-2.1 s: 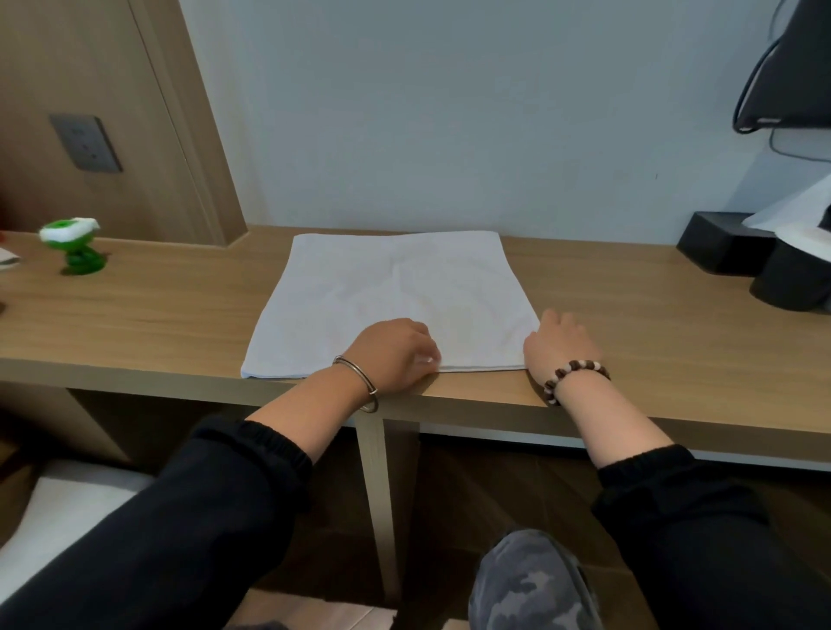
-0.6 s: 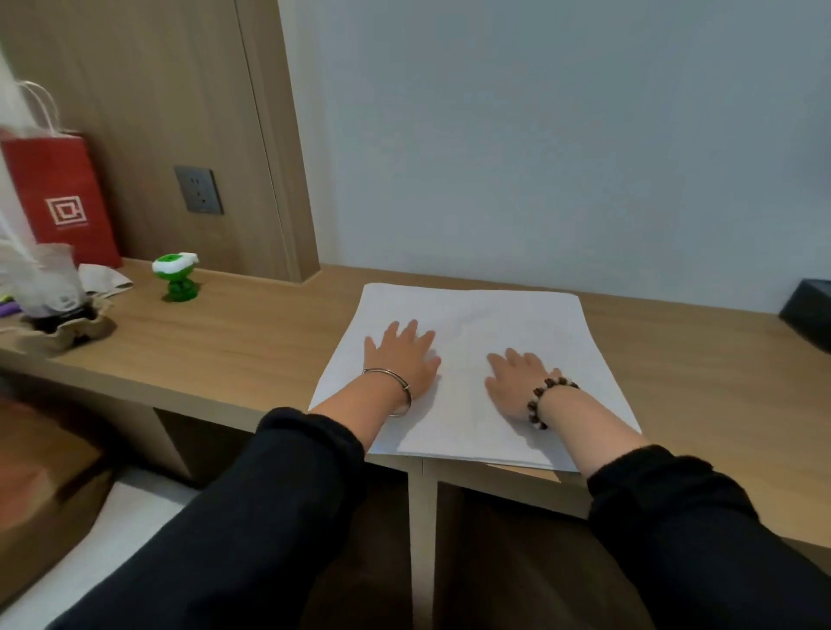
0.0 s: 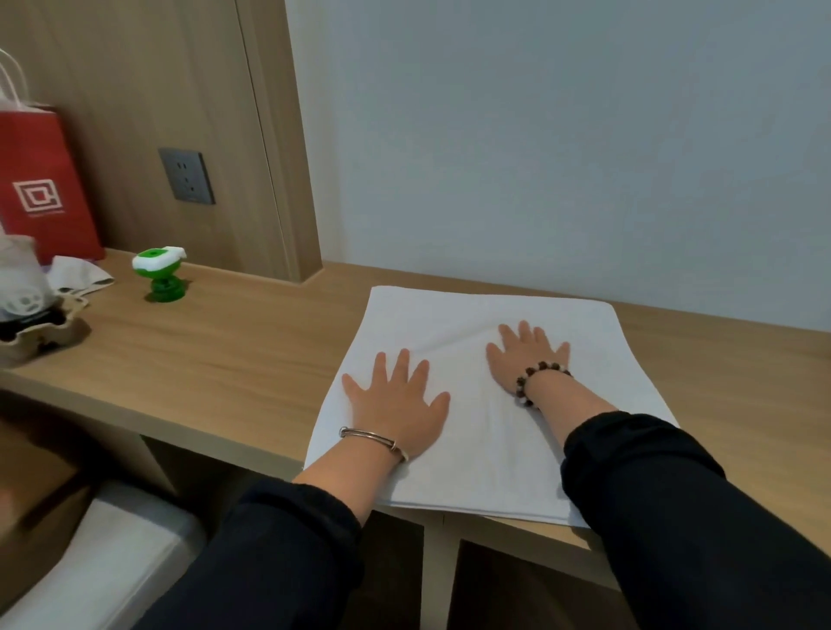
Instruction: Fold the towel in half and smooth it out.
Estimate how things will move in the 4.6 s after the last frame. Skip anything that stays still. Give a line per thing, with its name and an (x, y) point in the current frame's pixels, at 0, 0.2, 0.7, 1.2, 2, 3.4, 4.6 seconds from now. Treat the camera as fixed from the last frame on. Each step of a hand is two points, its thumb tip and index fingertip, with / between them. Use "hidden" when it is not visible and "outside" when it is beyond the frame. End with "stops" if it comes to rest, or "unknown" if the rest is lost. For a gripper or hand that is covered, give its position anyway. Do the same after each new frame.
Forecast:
left hand: (441, 391)/(423, 356) (435, 375)/(423, 355) (452, 323)/(458, 306) (457, 347)/(467, 324) (452, 345)/(450, 321) (404, 308)/(391, 291) (465, 386)/(432, 386)
right hand: (493, 343)/(505, 323) (500, 341)/(513, 321) (501, 340)/(513, 320) (500, 341)/(514, 320) (496, 336)/(505, 314) (494, 321)/(502, 304) (631, 384)/(644, 344)

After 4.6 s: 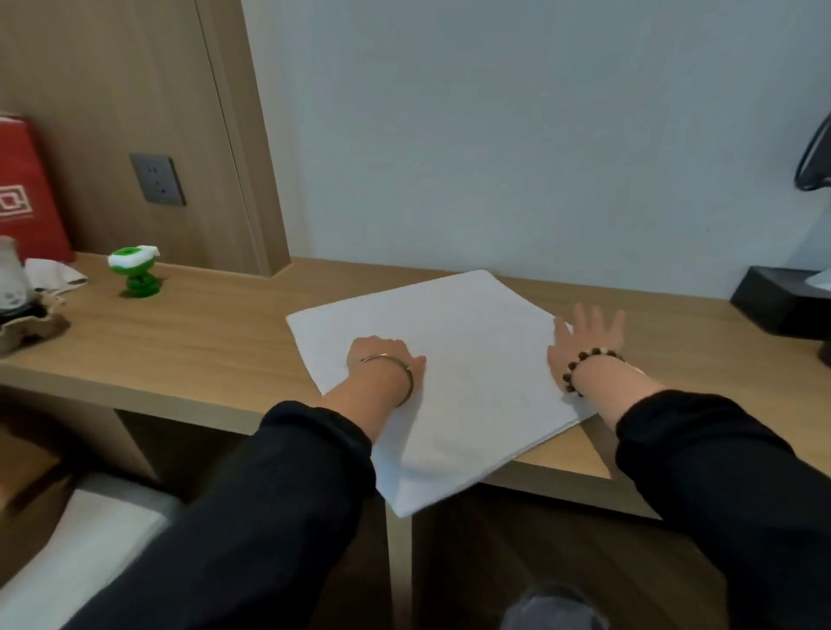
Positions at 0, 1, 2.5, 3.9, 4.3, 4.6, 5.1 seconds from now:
white hand towel: (441, 370) (477, 384) (471, 375) (477, 351) (481, 352) (481, 356) (479, 359)
left hand: (415, 351)/(389, 355) (429, 329)/(420, 334) (375, 275)/(366, 275) (372, 376)/(368, 368) (370, 375)/(361, 372) (363, 374)/(360, 370) (363, 403)/(355, 399)
right hand: (552, 342)/(564, 310) (484, 341)/(480, 322) (552, 283)/(570, 290) (591, 369)/(586, 358) (616, 358)/(592, 352) (598, 379)/(584, 376) (594, 378)/(583, 378)

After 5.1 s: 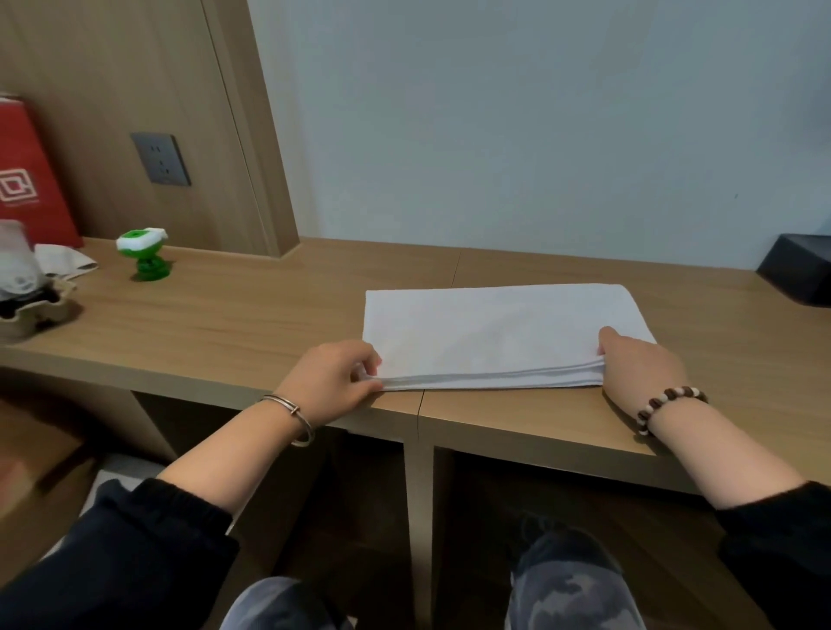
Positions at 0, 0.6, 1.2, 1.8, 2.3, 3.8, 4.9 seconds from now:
left hand: (382, 380)/(375, 377) (356, 388)/(358, 372) (347, 394)/(371, 367) (342, 402)/(372, 376) (339, 404)/(367, 377) (376, 377)/(369, 375) (451, 353)/(457, 328)
right hand: (619, 352)/(607, 351) (381, 370)/(376, 359) (388, 367)/(369, 349) (386, 379)/(382, 377) (379, 384)/(383, 385) (445, 377)/(442, 383) (506, 366)/(490, 364)

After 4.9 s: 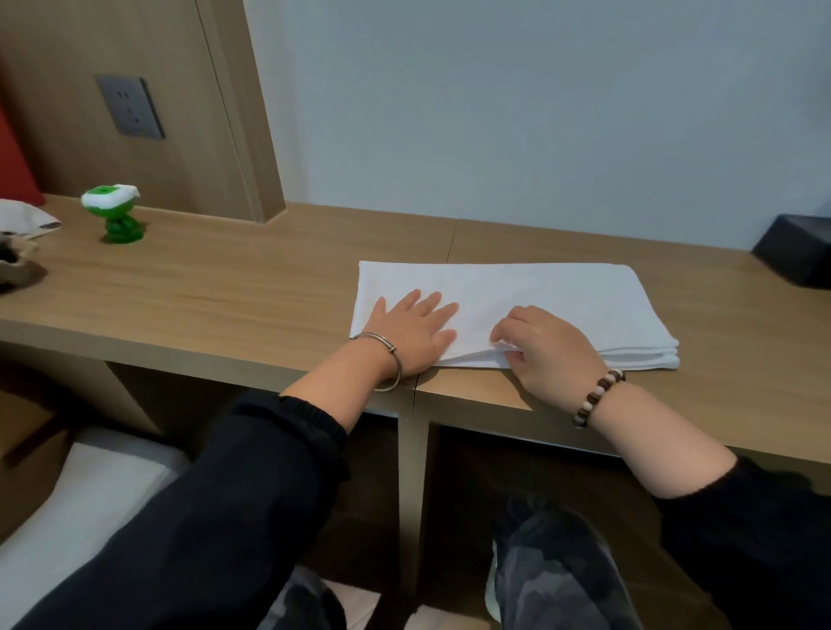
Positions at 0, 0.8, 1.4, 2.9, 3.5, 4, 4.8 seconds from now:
white hand towel: (509, 309) (508, 312) (494, 310) (442, 312) (415, 311) (407, 312) (407, 313)
left hand: (448, 327)/(454, 301) (444, 326)/(455, 302) (466, 356)/(478, 345) (465, 313)/(457, 301) (482, 306)/(470, 288) (480, 310)/(468, 286) (512, 331)/(515, 304)
right hand: (506, 340)/(489, 338) (509, 354)/(507, 363) (542, 350)/(544, 358) (544, 353)/(543, 365) (504, 347)/(502, 357) (548, 339)/(539, 339) (548, 342)/(542, 347)

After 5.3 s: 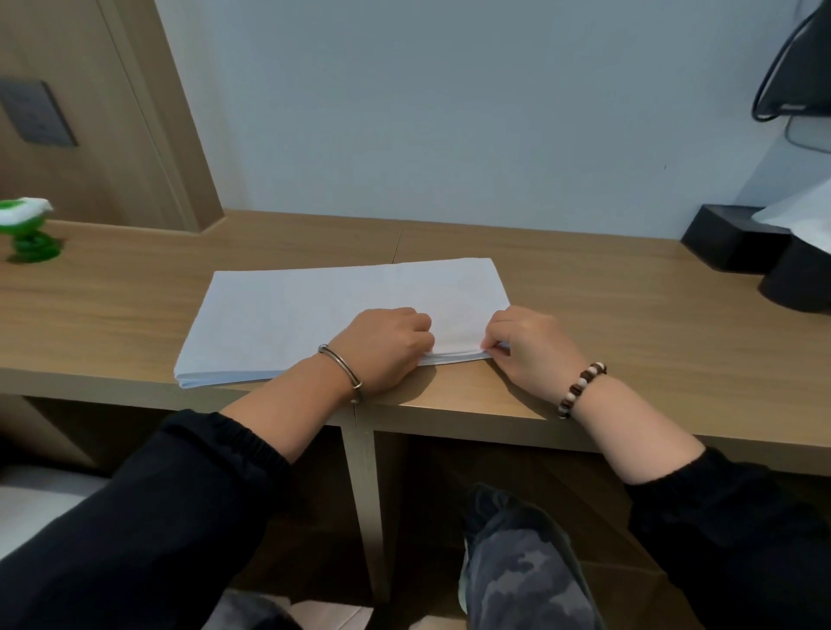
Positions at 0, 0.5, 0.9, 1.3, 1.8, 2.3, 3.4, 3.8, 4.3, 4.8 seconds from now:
white hand towel: (348, 320) (352, 318) (351, 318) (351, 319) (351, 318) (353, 317) (368, 319) (364, 321) (355, 326) (359, 320)
left hand: (413, 352)/(408, 356) (409, 347)/(425, 346) (412, 347)/(427, 343) (412, 347)/(427, 345) (414, 346)/(427, 343) (384, 337)/(372, 351) (342, 295)/(337, 271) (253, 309)/(228, 289) (294, 289)/(290, 271) (289, 300)/(283, 290)
right hand: (490, 342)/(485, 348) (529, 309)/(528, 338) (502, 323)/(514, 340) (505, 319)/(509, 339) (511, 334)/(510, 337) (475, 319)/(483, 340) (386, 290)/(391, 268) (448, 296)/(460, 273) (400, 280)/(400, 264) (408, 277)/(405, 268)

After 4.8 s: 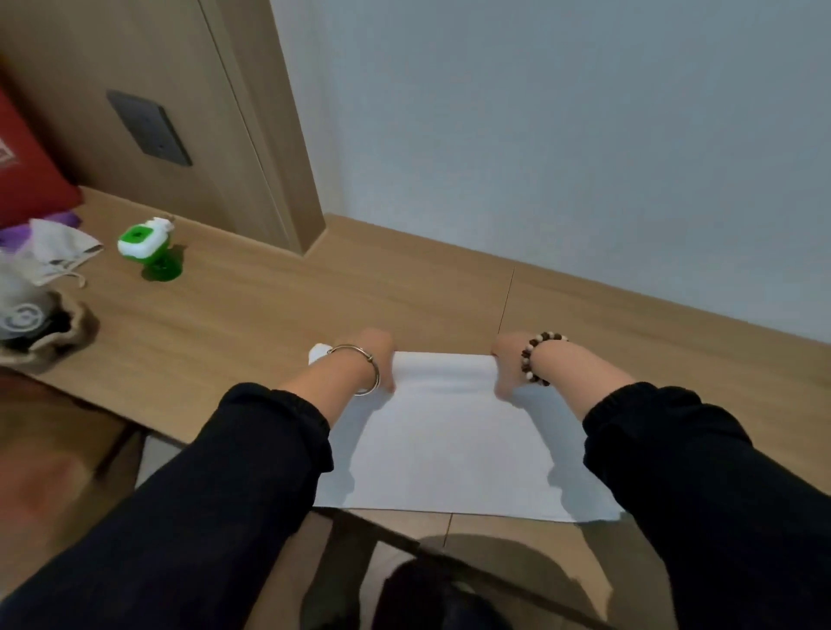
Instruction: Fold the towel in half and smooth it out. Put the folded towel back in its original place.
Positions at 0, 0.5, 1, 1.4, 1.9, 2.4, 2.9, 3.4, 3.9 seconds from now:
white hand towel: (454, 431) (274, 458) outside outside outside outside outside outside outside
left hand: (388, 386)/(382, 370) (207, 425)/(209, 424) outside outside outside outside outside outside outside
right hand: (512, 388)/(512, 384) (320, 389)/(315, 399) outside outside outside outside outside outside outside

